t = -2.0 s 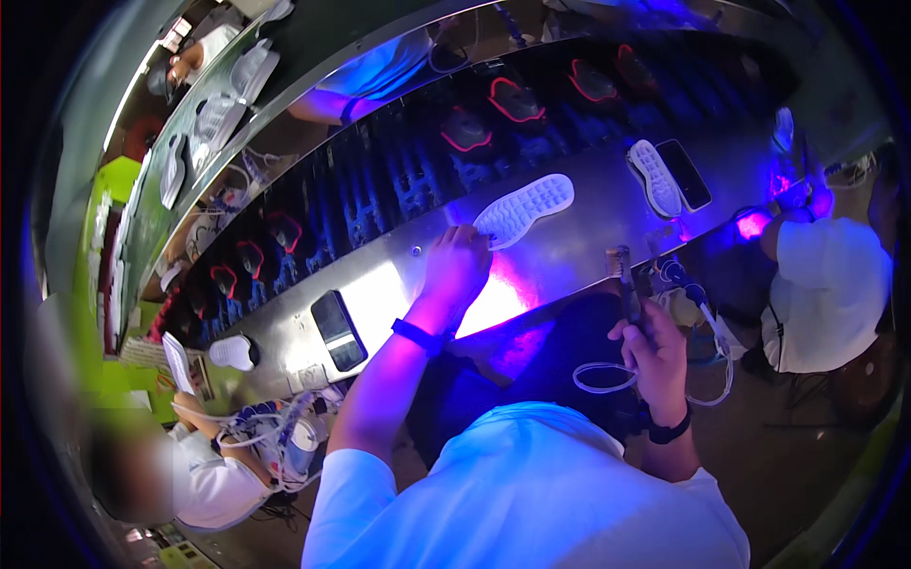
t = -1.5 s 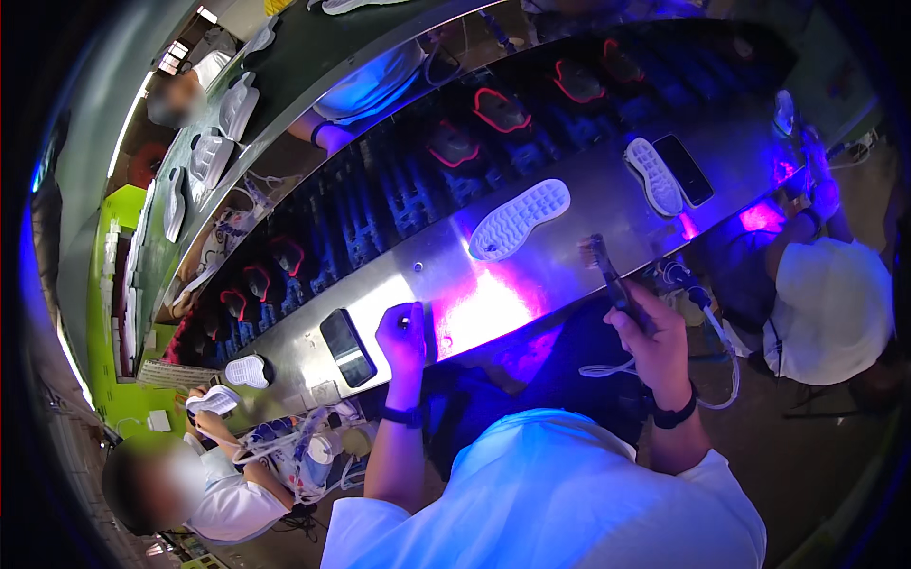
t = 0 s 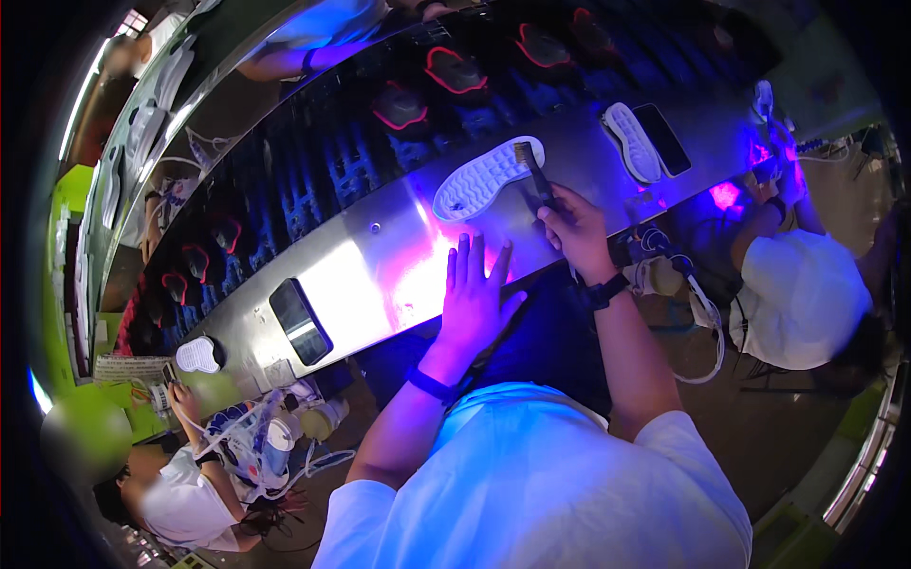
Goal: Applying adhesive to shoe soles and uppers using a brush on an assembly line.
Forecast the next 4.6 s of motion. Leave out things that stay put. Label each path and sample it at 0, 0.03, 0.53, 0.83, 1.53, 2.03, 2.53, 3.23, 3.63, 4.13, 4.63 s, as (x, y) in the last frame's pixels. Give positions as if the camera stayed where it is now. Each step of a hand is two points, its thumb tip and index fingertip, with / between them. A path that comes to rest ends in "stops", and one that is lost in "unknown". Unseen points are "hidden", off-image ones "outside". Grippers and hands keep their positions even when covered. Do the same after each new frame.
adhesive brush: (539, 182) (540, 182) (534, 182) (536, 182) (537, 180) (539, 182) (539, 182) (539, 186) (541, 184) (540, 182) (571, 182)
left hand: (522, 296)/(507, 243) (523, 295)/(508, 242) (489, 279)/(472, 242) (399, 260)/(397, 261) (525, 287)/(517, 243) (510, 294)/(506, 256) (378, 271)/(381, 271) (394, 264)/(402, 273) (402, 264)/(405, 262) (394, 256)/(405, 262) (430, 250)/(434, 251)
right hand: (542, 211)/(544, 185) (542, 212)/(543, 185) (539, 213)/(540, 187) (539, 214)/(540, 189) (541, 213)/(543, 184) (542, 213)/(543, 188) (539, 214)/(540, 188) (538, 210)/(538, 196) (539, 205)/(539, 201) (540, 208)/(538, 196) (566, 202)/(564, 186)

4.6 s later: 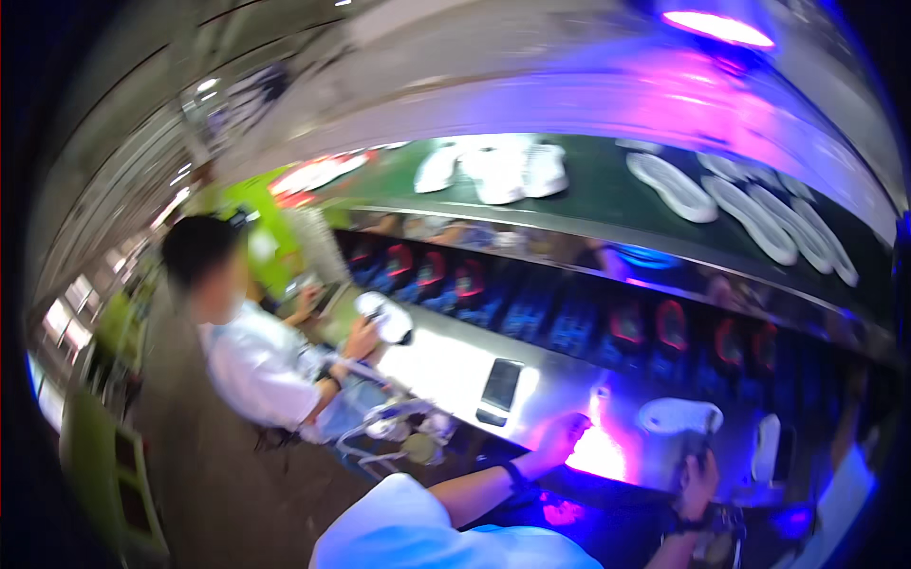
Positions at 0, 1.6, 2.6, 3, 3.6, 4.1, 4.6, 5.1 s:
adhesive brush: (703, 448) (682, 432) (662, 466) (640, 444) (631, 474) (630, 488) (644, 506) (651, 525)
black shoe upper with red trim: (670, 324) (628, 315) (576, 461) (572, 469) (577, 470) (582, 470) (598, 469) (616, 467)
left hand: (584, 426)/(585, 429) (637, 296)/(629, 287) (586, 508)/(586, 455) (565, 514)/(575, 483) unknown
right hand: (690, 460)/(697, 448) (669, 449)/(683, 432) (661, 481)/(667, 462) (641, 457)/(646, 442) (628, 484)/(634, 468) (630, 501)/(633, 485) (644, 521)/(646, 505) (644, 539)/(648, 523)

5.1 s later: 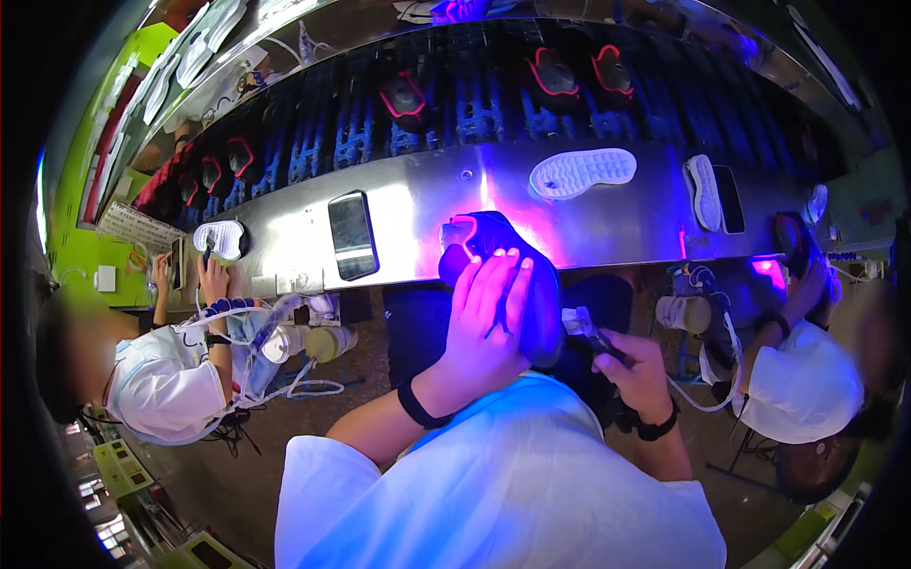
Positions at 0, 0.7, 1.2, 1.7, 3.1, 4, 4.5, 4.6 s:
adhesive brush: (595, 337) (635, 275) (605, 222) (616, 217) (630, 314) (672, 248) (625, 240) (628, 254)
black shoe upper with red trim: (505, 282) (541, 223) (513, 191) (535, 250) (520, 263) (568, 251) (538, 263) (537, 266)
left hand: (534, 321)/(527, 262) (574, 265)/(541, 174) (497, 245)/(481, 157) (541, 319)/(535, 219) (517, 251)/(502, 220) (521, 225)/(562, 240) (524, 259)/(589, 291) (525, 262)/(593, 297)
right hand: (594, 359)/(591, 334) (636, 302)/(639, 267) (600, 246)/(598, 224) (621, 244)/(620, 210) (643, 338)/(635, 309) (686, 270)/(687, 236) (643, 259)/(639, 221) (632, 268)/(629, 231)

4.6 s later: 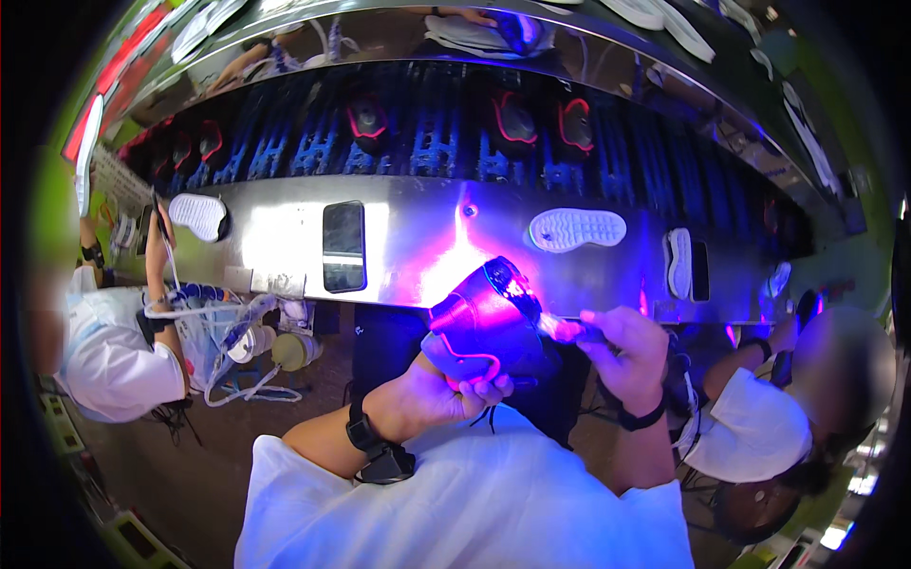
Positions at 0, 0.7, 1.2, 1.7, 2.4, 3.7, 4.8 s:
adhesive brush: (576, 331) (596, 311) (620, 345) (607, 366) (608, 351) (623, 323) (641, 269)
black shoe upper with red trim: (485, 323) (501, 285) (528, 310) (524, 306) (523, 297) (560, 299) (550, 305)
left hand: (475, 316)/(535, 362) (468, 303)/(486, 243) (510, 320)/(542, 324) (505, 315)/(543, 326) (506, 312)/(541, 330) (542, 320)/(578, 335) (531, 294)/(552, 282)
right hand: (578, 344)/(583, 311) (595, 341)/(605, 306) (629, 374)/(640, 338) (621, 393)/(628, 360) (613, 374)/(623, 337) (624, 346)/(631, 313) (643, 303)/(656, 278)

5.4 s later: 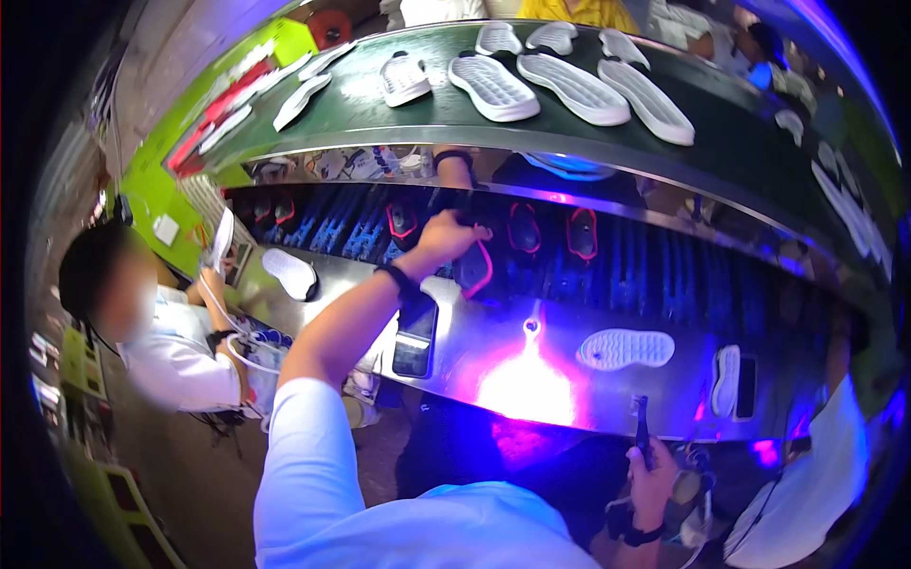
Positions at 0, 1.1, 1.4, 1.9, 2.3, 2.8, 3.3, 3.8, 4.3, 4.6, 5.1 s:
adhesive brush: (642, 430) (672, 460) (657, 435) (592, 410) (578, 401) (576, 431) (580, 431) (595, 465) (611, 481) (628, 482) (664, 434)
black shoe upper with red trim: (471, 262) (439, 221) stops
black shoe upper with red trim: (582, 233) (566, 259) (569, 330) (500, 426) (504, 426) (512, 427) (519, 426) (542, 434) (575, 438) (599, 433) (607, 384)
left hand: (485, 233)/(470, 227) (557, 223)/(557, 221) (530, 309)/(520, 275) (515, 470)/(514, 435) (505, 471)/(515, 450) (503, 473)/(525, 455) (507, 468)/(532, 449) (545, 473)/(553, 434) (577, 455)/(582, 410) (596, 449)/(600, 397) (618, 421)/(613, 350)
right hand: (629, 453)/(636, 438) (662, 469)/(665, 467) (650, 449)/(663, 430) (593, 426)/(598, 410) (578, 417)/(583, 401) (571, 446)/(576, 430) (579, 444)/(579, 428) (594, 482)/(593, 463) (608, 499)/(606, 481) (614, 501)/(620, 483) (658, 454)/(667, 431)

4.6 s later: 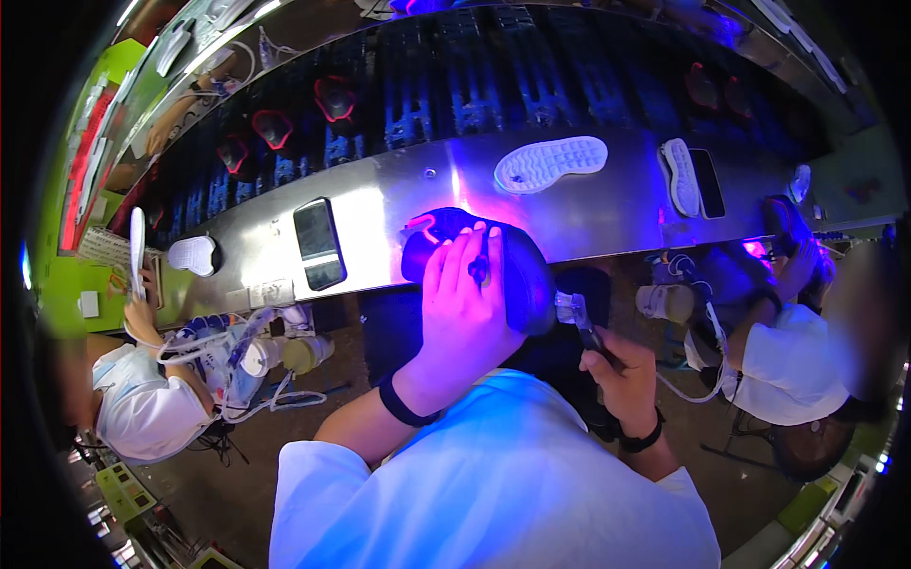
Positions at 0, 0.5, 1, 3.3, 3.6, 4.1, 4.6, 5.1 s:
adhesive brush: (587, 329) (605, 255) (554, 215) (625, 315) (634, 296) (646, 265) (629, 231) (586, 222)
black shoe upper with red trim: (491, 270) (497, 214) (465, 196) (504, 261) (517, 263) (526, 263) (511, 258) (497, 264)
left hand: (526, 298)/(495, 228) (537, 254)/(489, 166) (456, 247)/(436, 156) (499, 250)/(485, 217) (509, 238)/(496, 221) (492, 230)/(516, 239) (454, 229)/(496, 239) (459, 260)/(526, 280)
right hand: (578, 357)/(578, 333) (607, 284)/(608, 250) (558, 253)/(557, 227) (636, 337)/(632, 305) (646, 319)/(643, 288) (661, 286)/(655, 252) (648, 256)/(635, 215) (621, 239)/(603, 203)

